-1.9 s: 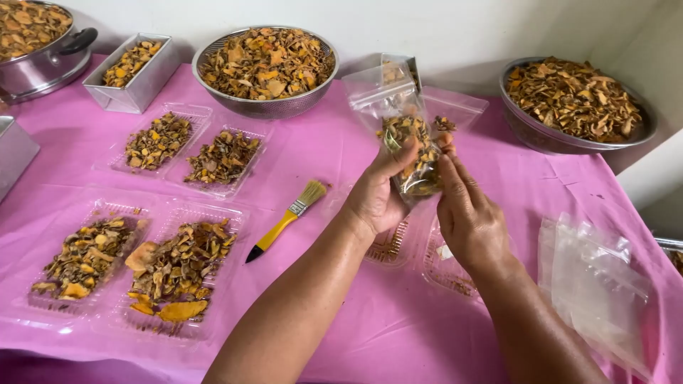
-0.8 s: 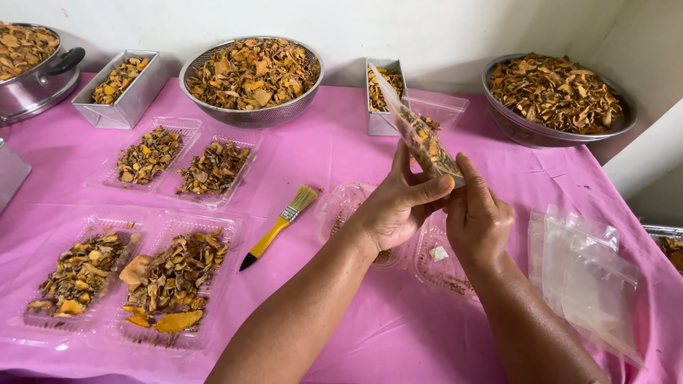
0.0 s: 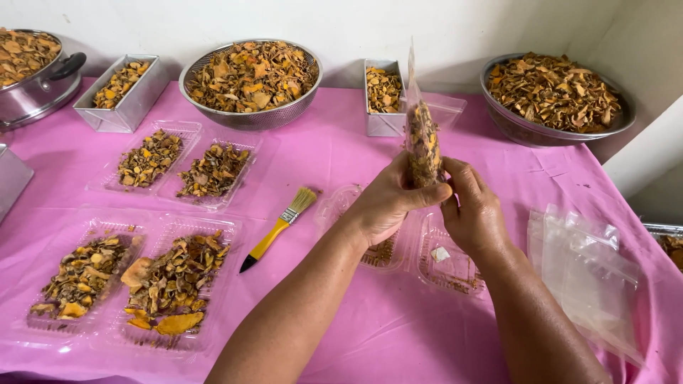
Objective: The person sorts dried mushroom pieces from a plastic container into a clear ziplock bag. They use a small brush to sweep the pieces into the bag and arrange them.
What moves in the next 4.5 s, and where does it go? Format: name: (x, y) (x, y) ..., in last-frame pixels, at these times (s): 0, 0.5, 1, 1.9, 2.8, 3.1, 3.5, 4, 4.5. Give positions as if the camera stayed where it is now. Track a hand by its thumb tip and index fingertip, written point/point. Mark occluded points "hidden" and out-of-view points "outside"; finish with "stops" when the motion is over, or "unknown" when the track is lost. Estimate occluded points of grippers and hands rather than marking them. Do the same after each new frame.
clear ziplock bag of dried pieces: (422, 137) (466, 149) (479, 135) (477, 139) (448, 168) stops
small yellow-handled brush: (281, 226) (281, 226) (281, 226) (281, 226) (281, 226) (281, 226) (281, 226) (238, 255) (314, 279)
left hand: (448, 194)/(439, 156) (437, 200)/(422, 139) (440, 212)/(412, 128) (405, 203)/(410, 175) (250, 280)/(272, 255) (210, 351)/(229, 319) outside (2, 331)/outside (17, 325)/(3, 308)
right hand: (445, 185)/(443, 161) (482, 181)/(479, 186) (512, 124)/(509, 113) (496, 135)/(522, 111) (470, 238)/(467, 209) (320, 298)/(308, 285) (283, 261)/(268, 251) (234, 285)/(224, 293) (322, 321)/(318, 324)

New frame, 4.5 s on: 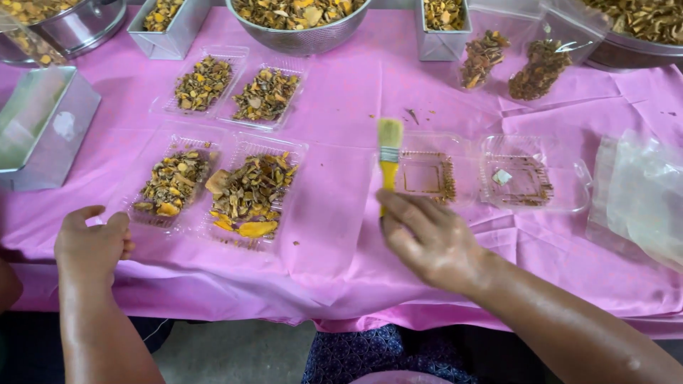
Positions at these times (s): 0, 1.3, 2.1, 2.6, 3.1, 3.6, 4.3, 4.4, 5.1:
small yellow-handled brush: (388, 174) (383, 122) stops
large clear rectangular clamshell container: (215, 188) (286, 207) (280, 202) (283, 205) (282, 204) (284, 200) stops
handful of dried mushroom pieces: (256, 190) (256, 190) (320, 211) (318, 202) (325, 178) (411, 147) (418, 182) stops
handful of dried mushroom pieces: hidden hidden hidden hidden (300, 214) (300, 214) (304, 212) (302, 216) (319, 209)
left hand: (116, 223)/(101, 210) (204, 255)/(174, 235) (259, 264)/(186, 242) (263, 265)/(189, 240) (260, 265)/(191, 237) (267, 266)/(199, 234) (269, 264)/(201, 232) stops
right hand: (393, 216)/(390, 217) (368, 137)/(364, 126) (312, 226)/(302, 193) (315, 207)/(304, 190) (315, 179)/(311, 167) (394, 133)/(392, 129) (306, 216)/(296, 191) (301, 232)/(288, 208) (310, 232)/(304, 223)

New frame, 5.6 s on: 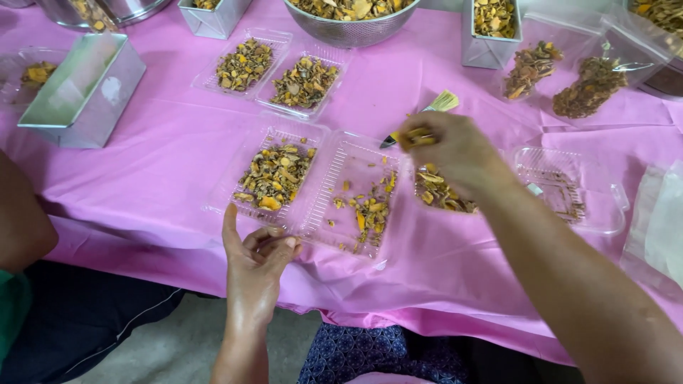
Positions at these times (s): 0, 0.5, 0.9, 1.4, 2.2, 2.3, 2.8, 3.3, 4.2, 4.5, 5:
handful of dried mushroom pieces: (417, 137) (434, 157) (446, 171) (446, 171) (446, 171) hidden hidden hidden hidden hidden hidden
right hand: (417, 160)/(400, 144) (399, 175)/(389, 157) (371, 223)/(336, 198) (361, 236)/(326, 227) (435, 151)/(429, 142) (454, 159)/(437, 157) (383, 189)/(369, 176) (397, 183)/(381, 177) (357, 241)/(345, 241) (354, 198)/(340, 193) (455, 164)/(448, 157)

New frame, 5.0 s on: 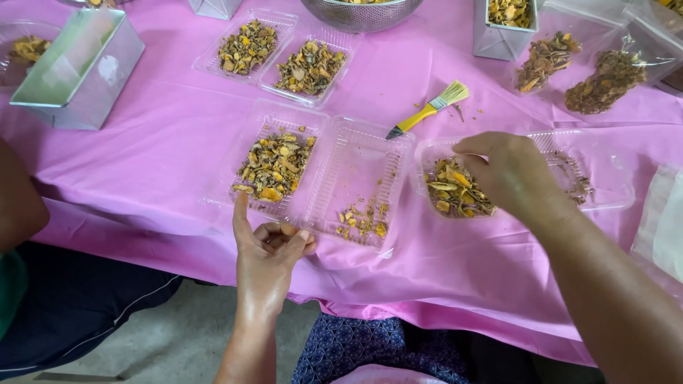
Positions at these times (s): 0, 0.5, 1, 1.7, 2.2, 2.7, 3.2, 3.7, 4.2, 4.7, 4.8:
small yellow-handled brush: (427, 110) (427, 110) (427, 110) (427, 110) (427, 110) (427, 110) (427, 110) (429, 108) (452, 89) (586, 154) (597, 162)
large clear rectangular clamshell container: (316, 174) (320, 173) (324, 174) (319, 174) (321, 172) (314, 172) (298, 162) (287, 151) stops
left hand: (303, 235)/(244, 195) (302, 235)/(243, 194) (305, 236)/(253, 194) (304, 234)/(259, 195) (315, 242)/(260, 197) (320, 243)/(260, 199) (295, 229)/(226, 184) (272, 231)/(235, 198) (428, 245)/(448, 215) (401, 201)/(424, 193) (412, 197)/(424, 193)
right hand: (464, 157)/(457, 149) (394, 243)/(339, 228) (395, 234)/(374, 243) (455, 163)/(438, 161) (394, 232)/(381, 236) (434, 169)/(430, 166) (516, 146)/(510, 141) (455, 114)/(437, 107) (439, 93)/(441, 92) (581, 162)/(580, 163) (596, 169)/(594, 168)

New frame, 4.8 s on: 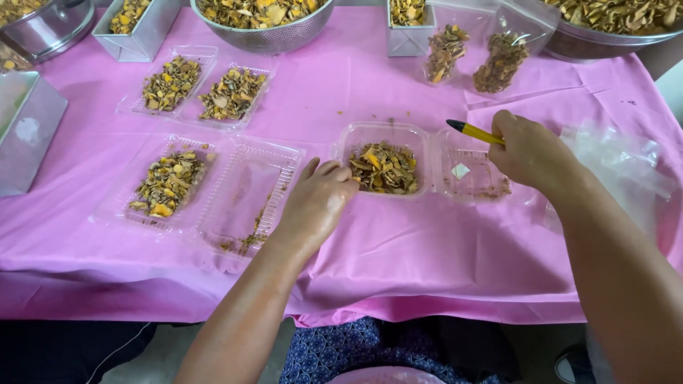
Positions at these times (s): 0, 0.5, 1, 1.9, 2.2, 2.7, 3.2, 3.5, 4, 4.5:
small yellow-handled brush: (497, 140) (504, 145) (458, 199) (485, 201) (494, 188) (495, 177) (445, 82) (423, 108) (447, 109) (443, 101)
small clear square clamshell container: (433, 163) (427, 176) (432, 164) stops
round dried mushroom slice: hidden hidden hidden hidden (380, 161) (387, 138) (377, 113) (375, 109) (382, 92) (388, 94)
left hand: (345, 202)/(355, 196) (341, 214)/(338, 177) (320, 183)/(332, 160) (365, 167)/(371, 175) (382, 164)/(383, 152) (372, 133)/(393, 118) (379, 120)/(380, 93) (375, 112)/(371, 84) (373, 99)/(366, 71) (383, 99)/(374, 67)
right hand: (505, 146)/(504, 145) (504, 151)/(507, 140) (446, 201)/(439, 191) (466, 205)/(454, 189) (475, 193)/(463, 180) (470, 187)/(471, 182) (433, 92)/(429, 81) (409, 114)/(409, 106) (428, 113)/(422, 109) (425, 105)/(425, 101)

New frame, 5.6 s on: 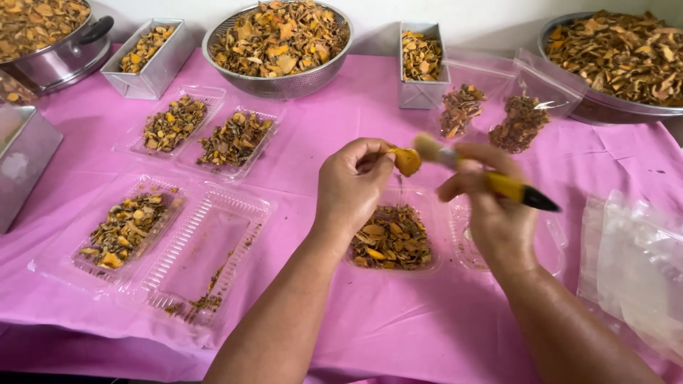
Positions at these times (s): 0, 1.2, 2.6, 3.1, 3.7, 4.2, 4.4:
small yellow-handled brush: (482, 174) (556, 151) (513, 173) (496, 179) (491, 184) (466, 205) (450, 207)
round dried mushroom slice: (406, 161) (410, 166) (496, 254) stops
small orange dried mushroom slice: hidden hidden hidden (380, 218) (379, 215) (383, 176) (387, 174)
left hand: (390, 159)/(394, 148) (385, 160)/(390, 155) (364, 213)/(398, 198) (353, 207)/(397, 197) (377, 199)/(395, 185) (376, 175)/(379, 138) (377, 169)/(380, 134)
right hand: (463, 160)/(455, 145) (544, 130)/(531, 138) (488, 157)/(480, 156) (472, 164)/(458, 164) (463, 169)/(452, 166) (439, 190)/(427, 186) (426, 197)/(418, 194)

